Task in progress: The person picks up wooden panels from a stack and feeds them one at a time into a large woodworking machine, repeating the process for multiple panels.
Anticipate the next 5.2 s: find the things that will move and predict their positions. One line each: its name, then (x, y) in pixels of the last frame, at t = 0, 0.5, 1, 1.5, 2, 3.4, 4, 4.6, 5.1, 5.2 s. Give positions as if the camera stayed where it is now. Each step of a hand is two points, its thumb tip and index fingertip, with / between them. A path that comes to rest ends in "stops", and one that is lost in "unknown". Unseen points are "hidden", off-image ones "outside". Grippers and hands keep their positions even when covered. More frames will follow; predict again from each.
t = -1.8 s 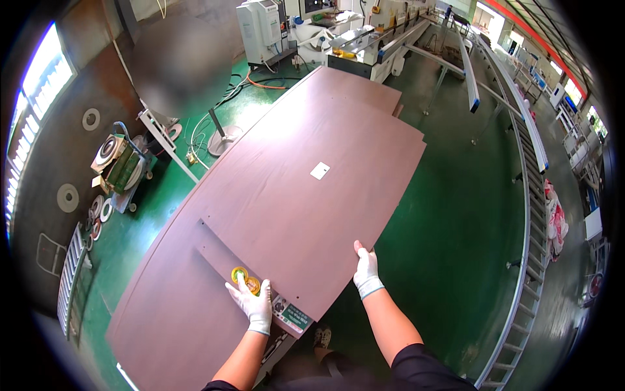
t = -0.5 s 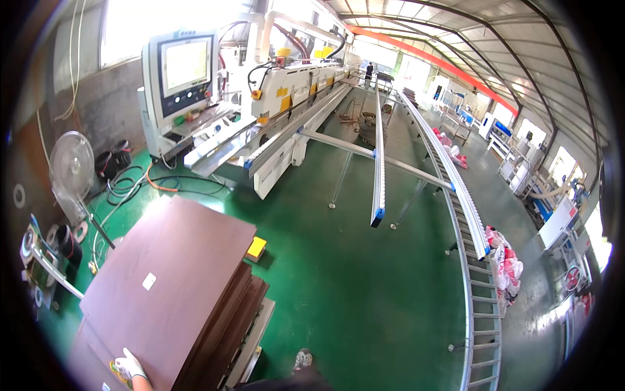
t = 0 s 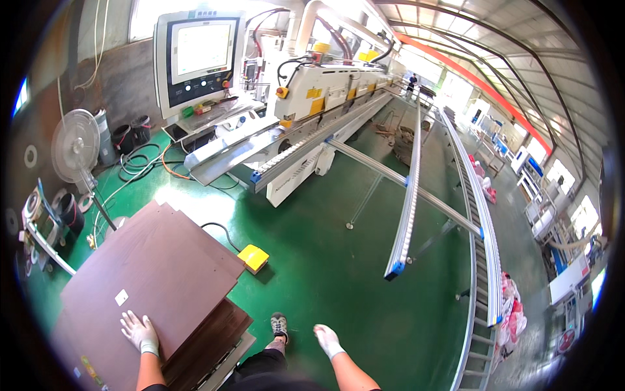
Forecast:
wide brown wooden panel with white label: (129, 295) (129, 295) (129, 295) (126, 302) (129, 286) (186, 232) (248, 157) (285, 118) (295, 129) (298, 123)
left hand: (142, 322)/(126, 316) (137, 319)/(123, 314) (218, 309)/(198, 316) (212, 314)/(220, 316) (233, 298)/(248, 299) outside (220, 311)/(222, 310) (268, 248)/(275, 252) (311, 218)/(304, 224) (312, 219)/(306, 223)
right hand: (315, 331)/(315, 329) (281, 297)/(281, 299) (237, 280)/(241, 294) (238, 279)/(247, 292) (246, 290)/(252, 301) (290, 232)/(288, 237) (297, 209)/(290, 216) (320, 178)/(312, 182) (339, 160)/(330, 165) (333, 164)/(323, 168)

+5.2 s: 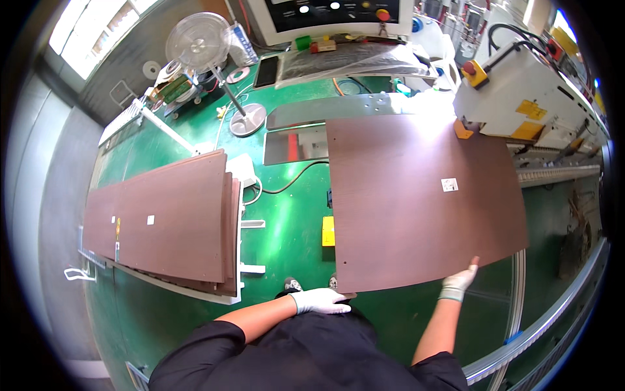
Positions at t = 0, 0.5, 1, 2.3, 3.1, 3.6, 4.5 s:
wide brown wooden panel with white label: (441, 191) (477, 188) (593, 173) stops
brown wooden panel with colorful stickers: (158, 220) (158, 220) (150, 229) (218, 231) (292, 194) (324, 187) (325, 189)
left hand: (347, 307)/(352, 294) (234, 282)/(241, 283) (225, 270)/(235, 273) (168, 286)/(177, 281) (191, 259)/(199, 250) (209, 253)/(219, 245) (216, 257)/(225, 249)
right hand: (476, 255)/(464, 244) (452, 260)/(439, 249) (396, 240)/(386, 247) (359, 267)/(358, 265) (368, 252)/(360, 244) (399, 244)/(392, 239) (398, 246)/(390, 243)

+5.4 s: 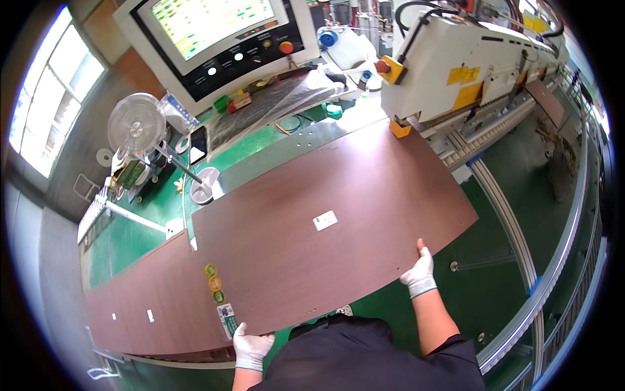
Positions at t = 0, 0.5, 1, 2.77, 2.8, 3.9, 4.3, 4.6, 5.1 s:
brown wooden panel with colorful stickers: (325, 221) (379, 199) (429, 182) hidden hidden (523, 70) stops
narrow brown wooden panel with white label: (156, 313) (156, 313) (156, 313) (186, 301) (189, 302) (257, 283) (266, 274) (280, 276) (287, 274)
left hand: (244, 321)/(258, 312) (304, 320)/(306, 325) (304, 312)/(311, 313) (192, 354)/(199, 354) (188, 353)/(197, 353) (194, 358)/(197, 349) (198, 355)/(201, 345) (205, 355)/(215, 348) (177, 312)/(176, 318)
right hand: (420, 238)/(406, 236) (447, 217)/(440, 212) (395, 250)/(385, 250) (263, 335)/(271, 336) (265, 333)/(272, 334) (401, 245)/(399, 246) (419, 227)/(416, 223) (426, 224)/(414, 221) (421, 235)/(407, 232)

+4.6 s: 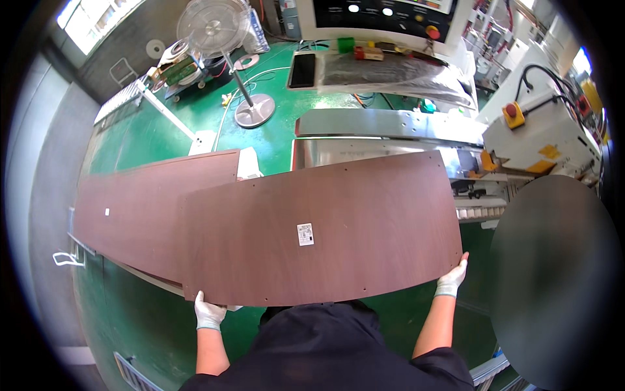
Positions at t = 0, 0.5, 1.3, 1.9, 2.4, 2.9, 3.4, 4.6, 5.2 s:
narrow brown wooden panel with white label: (308, 235) (283, 224) (279, 218) (333, 211) (351, 191) (417, 188) (459, 192) (519, 191) hidden
left hand: (199, 291)/(213, 286) (186, 234)/(180, 240) (139, 234)/(147, 230) (187, 198)/(196, 203) (198, 195)/(205, 204) (245, 195)/(249, 206) (312, 173)/(304, 154) (373, 165)/(368, 148) (254, 247)/(235, 233)
right hand: (466, 252)/(456, 244) (460, 260)/(447, 250) (438, 270)/(429, 260) (425, 272)/(411, 261) (388, 250)/(380, 246) (443, 246)/(437, 239) (455, 244)/(445, 238) (471, 244)/(463, 241) (389, 266)/(387, 266)

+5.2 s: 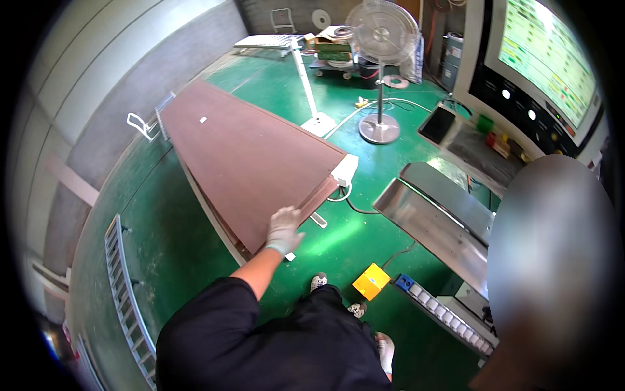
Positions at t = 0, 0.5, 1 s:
left hand: (300, 237)/(294, 216) (271, 255)/(250, 230) (261, 258)/(243, 223)
right hand: (388, 333)/(386, 333) (376, 304)/(379, 303) (380, 316)/(380, 314)

